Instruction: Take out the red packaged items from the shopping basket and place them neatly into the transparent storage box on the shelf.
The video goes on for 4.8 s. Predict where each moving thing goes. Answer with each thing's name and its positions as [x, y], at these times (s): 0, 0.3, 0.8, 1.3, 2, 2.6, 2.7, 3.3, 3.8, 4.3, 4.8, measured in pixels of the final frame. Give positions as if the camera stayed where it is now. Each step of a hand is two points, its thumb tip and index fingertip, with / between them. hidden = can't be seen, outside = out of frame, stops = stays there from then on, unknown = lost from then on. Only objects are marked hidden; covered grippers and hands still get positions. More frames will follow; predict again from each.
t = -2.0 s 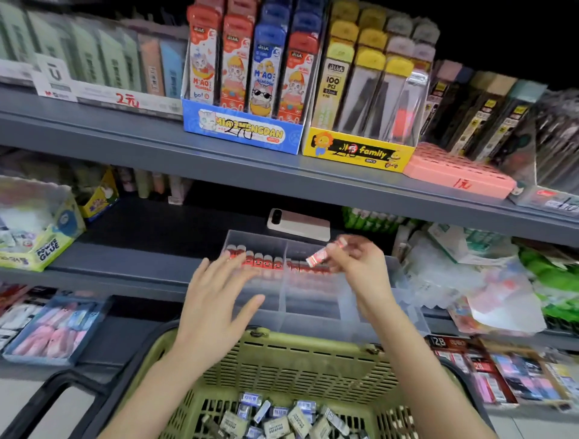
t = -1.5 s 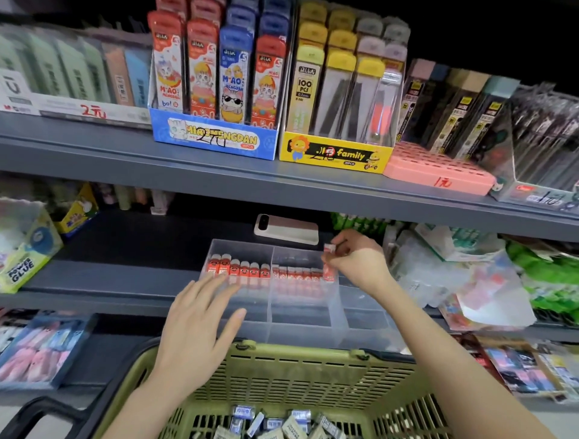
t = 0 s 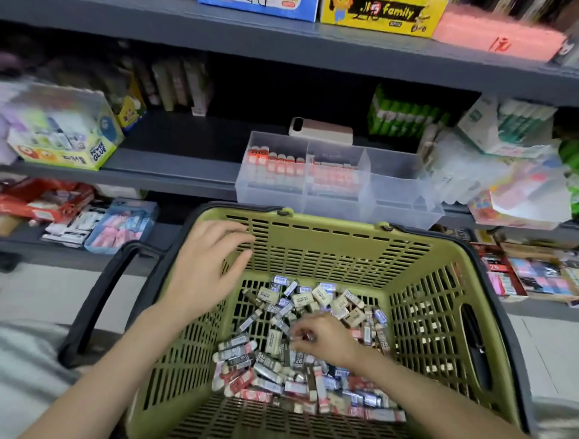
bunch of red-wrapped erasers: hidden hidden [230, 276] [204, 259] [203, 262] [215, 305] [211, 289] [212, 280] [243, 293] [233, 281] [230, 279]
red-wrapped eraser: hidden hidden hidden hidden [251, 338] [214, 312] [211, 289] [218, 277] hidden hidden hidden
pair of red-wrapped erasers: hidden hidden [222, 372] [222, 372] [222, 372] [222, 372] [225, 372] [244, 343] [245, 301] hidden hidden
left hand: [250, 249]/[251, 242] [225, 250]/[230, 240] [244, 265]/[251, 243] [207, 242]/[213, 227] [221, 249]/[228, 244] [246, 283]/[252, 282] [231, 263]/[245, 266] [235, 266]/[237, 255] [262, 277]/[255, 269] [253, 274]/[250, 258] [251, 271]/[248, 255]
right hand: [286, 344]/[288, 335] [244, 386]/[240, 366] [228, 334]/[227, 308] [245, 340]/[238, 330] [249, 343]/[251, 335] [227, 335]/[235, 330] [235, 371]/[231, 354] [239, 357]/[237, 340] [273, 311]/[272, 292] [280, 367]/[266, 356] [250, 393]/[264, 372]

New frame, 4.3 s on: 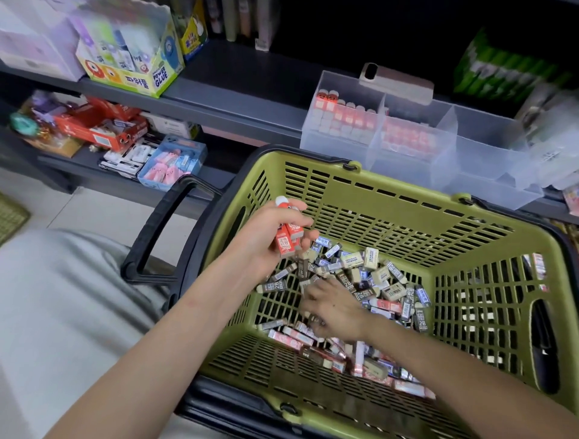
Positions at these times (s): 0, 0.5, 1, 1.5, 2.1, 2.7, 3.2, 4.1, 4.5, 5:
bunch of red-wrapped erasers: [288, 231] [285, 229] [288, 227] [288, 222] [336, 165] [294, 100] [297, 103] [345, 134] [354, 130] [307, 109]
red-wrapped eraser: hidden hidden hidden hidden [363, 175] [357, 96] [343, 104] hidden hidden hidden
red-wrapped eraser: hidden hidden hidden hidden [359, 151] [303, 74] [313, 76] [396, 120] stops
red-wrapped eraser: hidden hidden hidden hidden hidden hidden hidden [354, 112] [372, 104] [382, 88]
left hand: [310, 227]/[308, 210] [309, 224]/[306, 207] [311, 221]/[309, 206] [321, 216]/[311, 206] [369, 150]/[371, 149] [303, 73]/[309, 78] [316, 76]/[318, 87] [359, 93]/[373, 111] [378, 83]/[387, 106] [323, 68]/[327, 75]
right hand: [313, 323]/[300, 310] [281, 341]/[295, 324] [287, 345]/[288, 329] [290, 330]/[287, 310] [354, 162]/[353, 150] [362, 80]/[366, 76] [344, 74]/[343, 84] [391, 112]/[402, 124] [399, 71]/[388, 97] [390, 70]/[393, 66]

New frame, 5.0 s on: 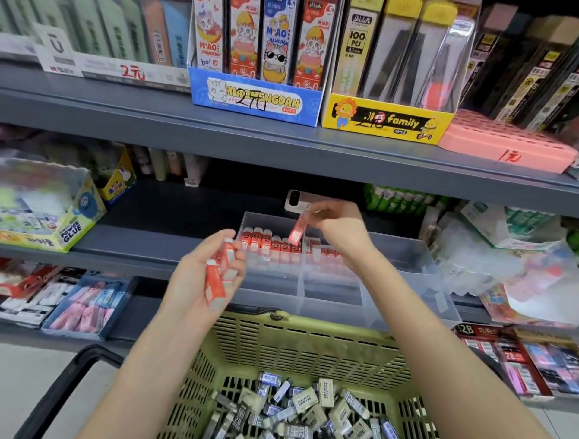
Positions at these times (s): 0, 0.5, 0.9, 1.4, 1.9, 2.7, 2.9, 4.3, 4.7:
bunch of red-wrapped erasers: [221, 270] [202, 266] [216, 279] [208, 282] [208, 282] [207, 278] [198, 267] [214, 281] [248, 230]
red-wrapped eraser: [299, 228] [279, 243] hidden hidden hidden hidden hidden hidden hidden
red-wrapped eraser: hidden hidden [230, 254] [289, 235] [288, 241] [275, 246] hidden hidden hidden
red-wrapped eraser: hidden hidden hidden [207, 291] [207, 291] [207, 301] [267, 246] hidden hidden
left hand: [232, 231]/[239, 233] [197, 235]/[202, 223] [223, 237]/[234, 225] [206, 239]/[219, 225] [207, 240]/[219, 226] [191, 237]/[206, 225] [190, 237]/[200, 227] [208, 238]/[232, 229] [224, 247]/[226, 229]
right hand: [302, 213]/[304, 210] [276, 227]/[282, 227] [224, 255]/[226, 250] [285, 227]/[287, 221] [281, 230]/[286, 224] [191, 293]/[185, 268] [267, 240]/[263, 229] [204, 276]/[207, 274] [247, 228]/[253, 241]

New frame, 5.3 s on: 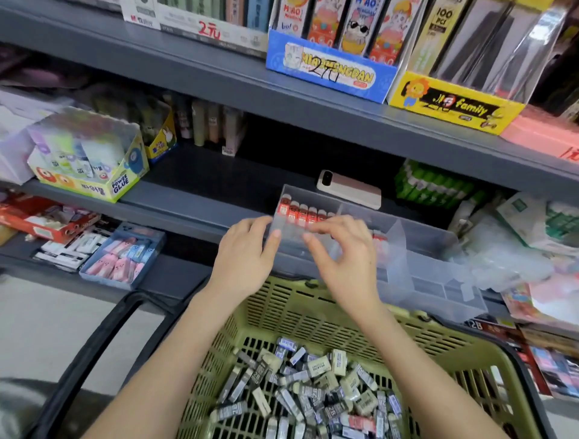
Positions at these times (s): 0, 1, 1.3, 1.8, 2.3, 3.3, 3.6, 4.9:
bunch of red-wrapped erasers: hidden [355, 429] [343, 425] [290, 376] [298, 362] [314, 400] [301, 382] [271, 352]
blue-wrapped eraser: hidden hidden hidden hidden hidden outside [340, 437] [301, 421]
left hand: [276, 229]/[269, 214] outside outside [301, 376]/[306, 383] [308, 358]/[313, 369] [343, 402]/[335, 383] [312, 358]/[311, 364] [299, 332]/[290, 329]
right hand: [308, 230]/[310, 231] [354, 432]/[360, 429] [351, 428]/[352, 434] outside outside outside/[293, 418] [311, 436]/[296, 411] [293, 394]/[290, 401]

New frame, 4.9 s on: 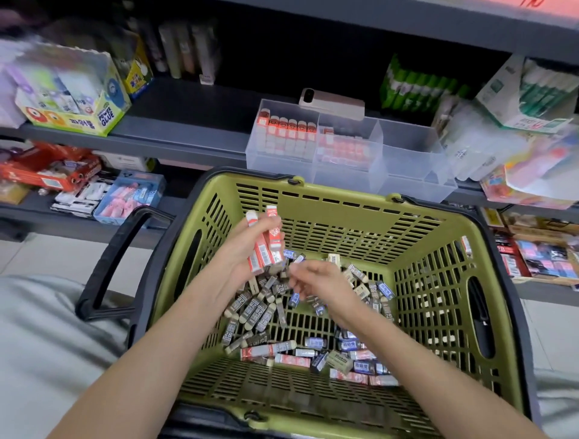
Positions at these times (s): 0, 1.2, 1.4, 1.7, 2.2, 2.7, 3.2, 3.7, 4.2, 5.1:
bunch of red-wrapped erasers: [265, 243] [282, 158] [284, 143] [287, 137] [293, 132] [294, 139] [292, 140] [290, 143] [294, 140] [298, 143]
red-wrapped eraser: hidden [370, 123] [355, 128] [339, 138] [337, 140] [339, 132] [341, 121] [341, 121] [341, 121] hidden
red-wrapped eraser: hidden [291, 133] [293, 119] [299, 111] [305, 108] [314, 114] [359, 125] [347, 134] [350, 120] hidden
red-wrapped eraser: hidden hidden hidden hidden hidden hidden hidden hidden [310, 131] [352, 140]
left hand: [286, 223]/[280, 224] [301, 126]/[303, 135] [303, 114]/[303, 126] [309, 107]/[305, 119] [313, 104]/[311, 108] [322, 100]/[321, 120] [314, 100]/[322, 129] [313, 100]/[320, 131] [311, 106]/[313, 113] [311, 100]/[311, 111]
right hand: [288, 274]/[285, 279] [368, 113]/[377, 119] [352, 108]/[354, 125] [337, 126]/[342, 139] [340, 138]/[335, 137] [315, 104]/[308, 114] [352, 131]/[365, 126] [355, 135]/[342, 143] [308, 130]/[310, 148] [348, 133]/[363, 141]

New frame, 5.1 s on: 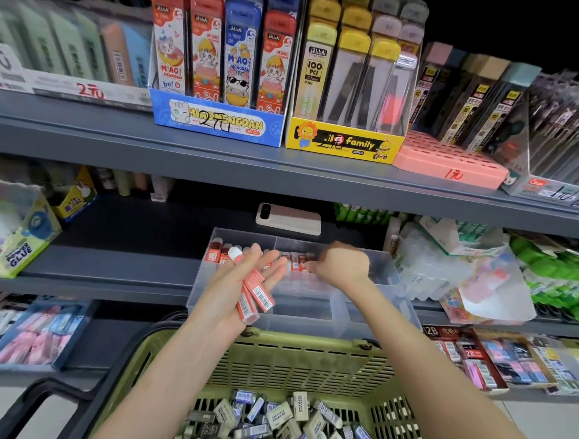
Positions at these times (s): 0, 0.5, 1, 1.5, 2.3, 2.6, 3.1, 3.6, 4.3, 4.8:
bunch of red-wrapped erasers: [251, 288] [256, 293] [226, 288] [191, 281] [246, 305] [253, 309] [245, 296] [192, 266] [284, 273] [355, 247]
red-wrapped eraser: hidden [265, 286] [309, 264] [281, 248] [318, 263] [320, 264] [320, 265] [321, 265] hidden hidden
red-wrapped eraser: hidden hidden [226, 268] [200, 257] [269, 266] [284, 264] [295, 255] [227, 253] stops
left hand: [263, 247]/[265, 246] [263, 244]/[275, 250] [214, 247]/[243, 257] [201, 240]/[214, 249] [270, 253]/[279, 262] [283, 254]/[288, 258] [267, 243]/[276, 254] [190, 251]/[185, 227] [278, 253]/[283, 229] [324, 279]/[332, 258]
right hand: [305, 256]/[321, 262] [260, 291]/[265, 294] [306, 275]/[306, 276] [277, 251]/[283, 261] [323, 258]/[330, 258] [321, 254]/[329, 257] [291, 254]/[294, 240] [224, 248]/[228, 249] [284, 278]/[278, 250] [345, 250]/[357, 248]

